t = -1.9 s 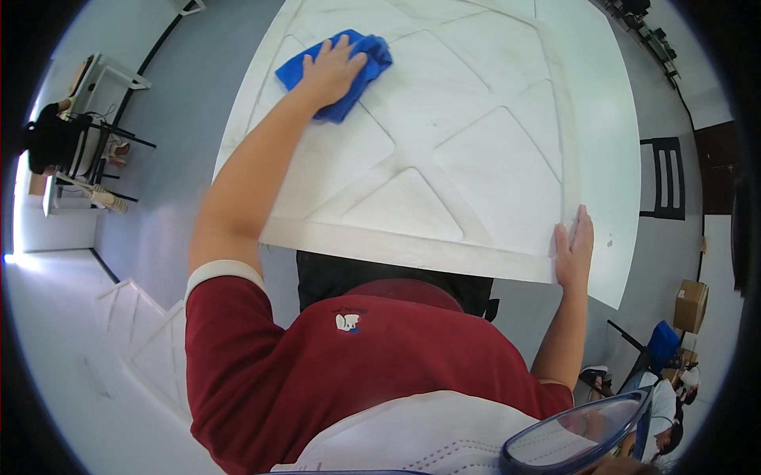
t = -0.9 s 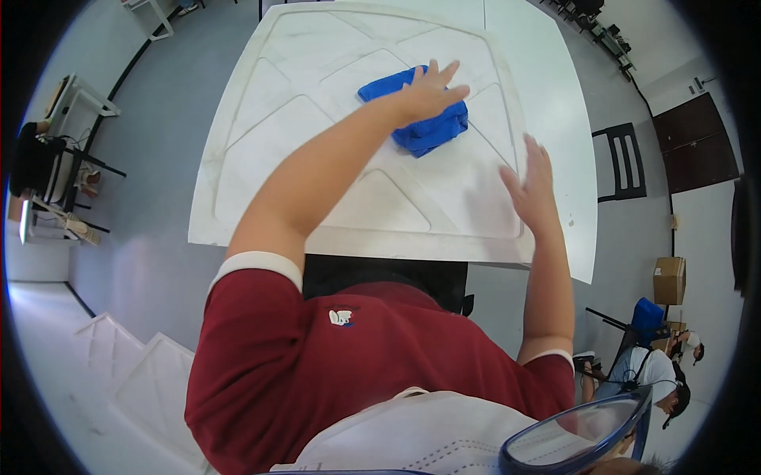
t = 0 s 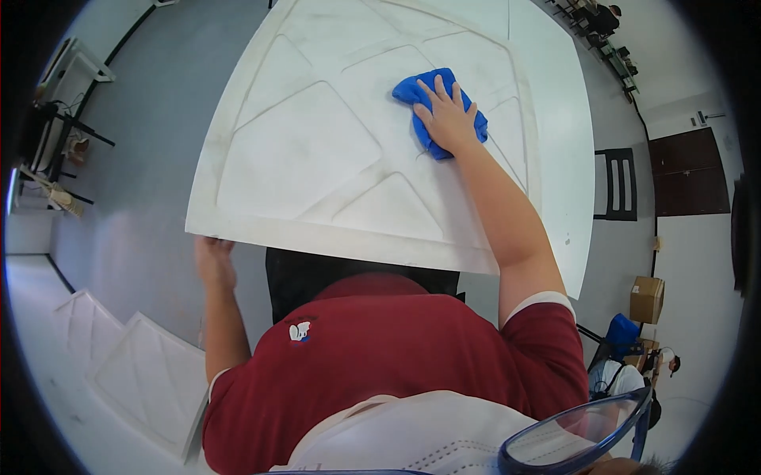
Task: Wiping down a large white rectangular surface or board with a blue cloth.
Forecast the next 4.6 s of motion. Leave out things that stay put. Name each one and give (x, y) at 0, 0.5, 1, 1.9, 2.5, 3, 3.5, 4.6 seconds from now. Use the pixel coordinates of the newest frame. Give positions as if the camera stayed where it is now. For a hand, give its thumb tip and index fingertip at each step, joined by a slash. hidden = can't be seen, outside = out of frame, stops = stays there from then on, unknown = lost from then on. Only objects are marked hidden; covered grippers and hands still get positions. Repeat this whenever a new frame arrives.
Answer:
blue cloth: (441, 112) (498, 153) (433, 193) (363, 137) (320, 106) (259, 137) (230, 180) (298, 103)
large white embossed board: (378, 119) (374, 128) (374, 129) (361, 125) (342, 125) (338, 127) (356, 118) (386, 122)
left hand: (202, 229)/(207, 216) (242, 248)/(254, 222) (255, 223)/(265, 218) (270, 226)/(280, 220) (276, 231)/(286, 228) (277, 231)/(288, 230) (275, 238)/(288, 237) (257, 238)/(264, 227)
right hand: (414, 108)/(421, 82) (483, 149)/(487, 125) (413, 208)/(403, 172) unknown

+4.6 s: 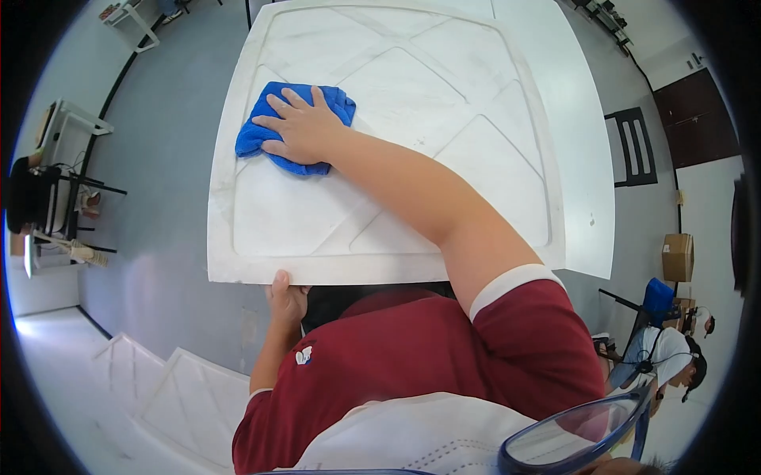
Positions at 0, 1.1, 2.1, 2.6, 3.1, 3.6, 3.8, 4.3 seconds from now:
blue cloth: (295, 127) hidden (519, 118) (516, 110) (524, 144) (540, 209) (538, 216) (514, 204)
large white embossed board: (386, 133) (387, 134) (390, 139) (384, 157) (387, 156) (378, 151) (384, 151) (390, 147)
left hand: (279, 268)/(285, 255) (270, 271)/(284, 260) (262, 279)/(282, 263) (248, 277)/(275, 261) (243, 269)/(264, 248) (242, 262)/(257, 240) (244, 263)/(260, 241) (250, 260)/(268, 240)

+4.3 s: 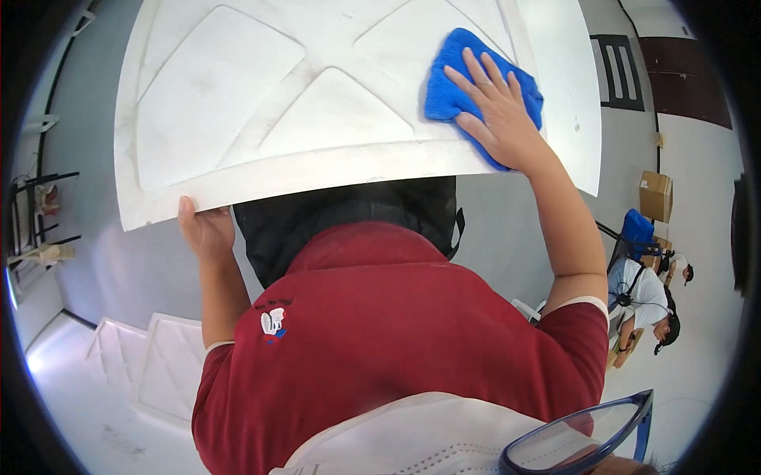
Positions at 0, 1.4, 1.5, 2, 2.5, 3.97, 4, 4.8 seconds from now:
blue cloth: (482, 95) (322, 109) (307, 119) (236, 145) (204, 152) (165, 74) (166, 72) (248, 53)
large white embossed board: (323, 42) (299, 64) (294, 59) (296, 47) (293, 42) (315, 41) (319, 41) (323, 31)
left hand: (176, 198)/(193, 172) (197, 190)/(216, 174) (198, 185)/(218, 168) (170, 228)/(221, 164) (188, 235)/(245, 178) (257, 220)/(252, 201) (263, 217)/(255, 202) (199, 201)/(221, 179)
right hand: (458, 113)/(447, 71) (316, 151)/(278, 123) (302, 170)/(265, 134) (230, 195)/(195, 157) (194, 187)/(163, 168) (135, 96)/(127, 71) (135, 97)/(127, 72) (225, 87)/(198, 64)

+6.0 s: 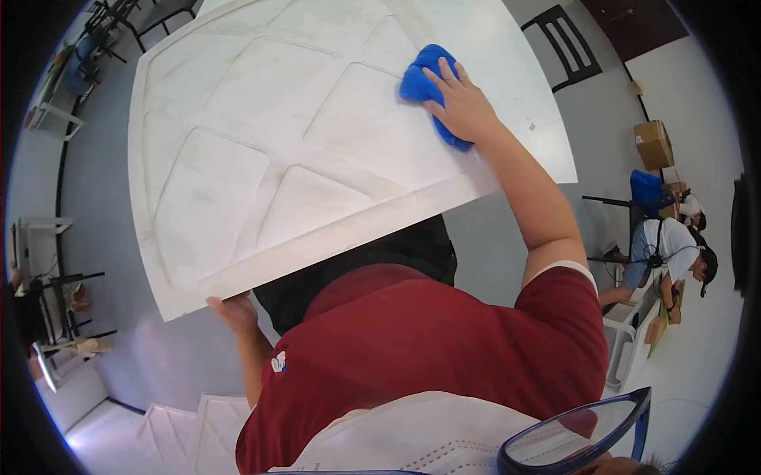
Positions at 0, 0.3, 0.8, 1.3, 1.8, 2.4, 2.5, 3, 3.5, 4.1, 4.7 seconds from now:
blue cloth: (435, 93) (434, 94) (506, 98) (506, 130) stops
large white embossed board: (291, 125) (289, 121) (289, 121) (276, 119) (271, 125) (255, 135) (247, 140) (260, 107) (283, 99) (274, 111) (274, 115)
left hand: (211, 300)/(224, 270) (226, 314)/(253, 278) (110, 275)/(116, 243) (137, 207)/(146, 203) (145, 207)/(157, 203) (140, 248)/(154, 240) (140, 257)/(155, 247) (192, 242)/(208, 228) (304, 247)/(310, 235) (316, 244)/(329, 232) (200, 250)/(213, 231)
right hand: (427, 101)/(427, 68) (425, 104)/(421, 72) (504, 86)/(527, 59) (441, 222)/(437, 224) (390, 219)/(372, 228) (385, 206)/(362, 212) (385, 191)/(364, 198) (446, 68)/(435, 75) (448, 38)/(439, 44) (428, 28)/(425, 38) (432, 35)/(438, 45)

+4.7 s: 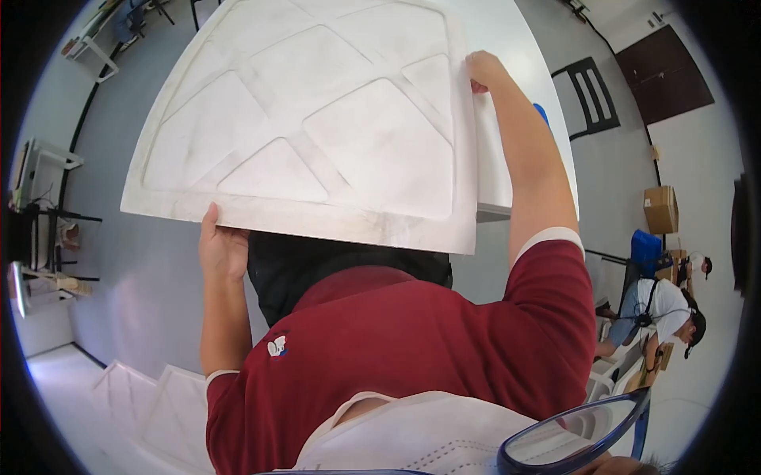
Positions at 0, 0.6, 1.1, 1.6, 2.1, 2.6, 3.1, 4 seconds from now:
blue cloth: (541, 114) (541, 114) (532, 132) (469, 125) (446, 175) (371, 177) (259, 204) (371, 69)
large white embossed board: (309, 101) (321, 120) (328, 118) (333, 122) (317, 125) (305, 139) (312, 131) (318, 115)
left hand: (210, 203)/(226, 191) (244, 231)/(261, 217) (270, 228)/(288, 212) (240, 246)/(261, 218) (247, 255)/(253, 223) (254, 253)/(258, 228) (264, 254)/(261, 231) (240, 290)/(255, 273)
right hand: (467, 61)/(471, 72) (532, 113)/(542, 100) (528, 121)/(535, 108) (467, 135)/(463, 102) (445, 216)/(431, 171) (379, 217)/(352, 188) (267, 247)/(230, 226) (345, 73)/(343, 48)

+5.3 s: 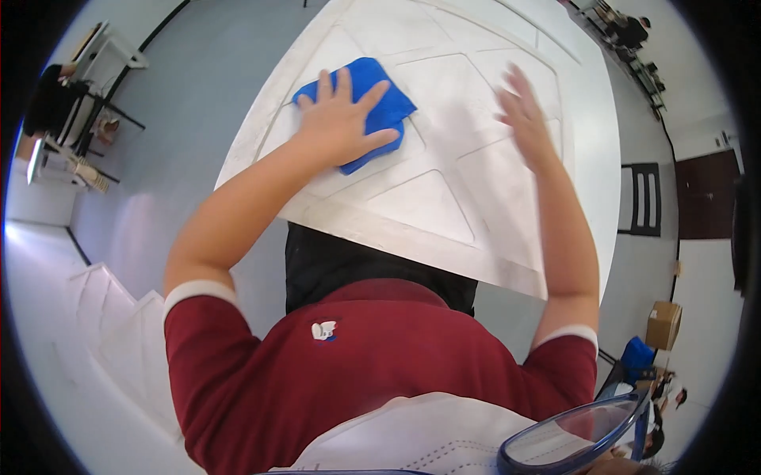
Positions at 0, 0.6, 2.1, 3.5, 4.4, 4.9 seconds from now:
blue cloth: (357, 112) (322, 98) (341, 36) (267, 163) (341, 88) (346, 82)
left hand: (382, 130)/(379, 82) (333, 109)/(351, 90) (345, 35)/(350, 17) (272, 188)/(296, 155) (372, 79)/(357, 52) (366, 106)/(373, 72)
right hand: (501, 91)/(512, 67) (560, 207)/(566, 187) (559, 226)/(578, 207) (560, 216)/(576, 200) (558, 217)/(576, 201) (557, 221)/(576, 203)

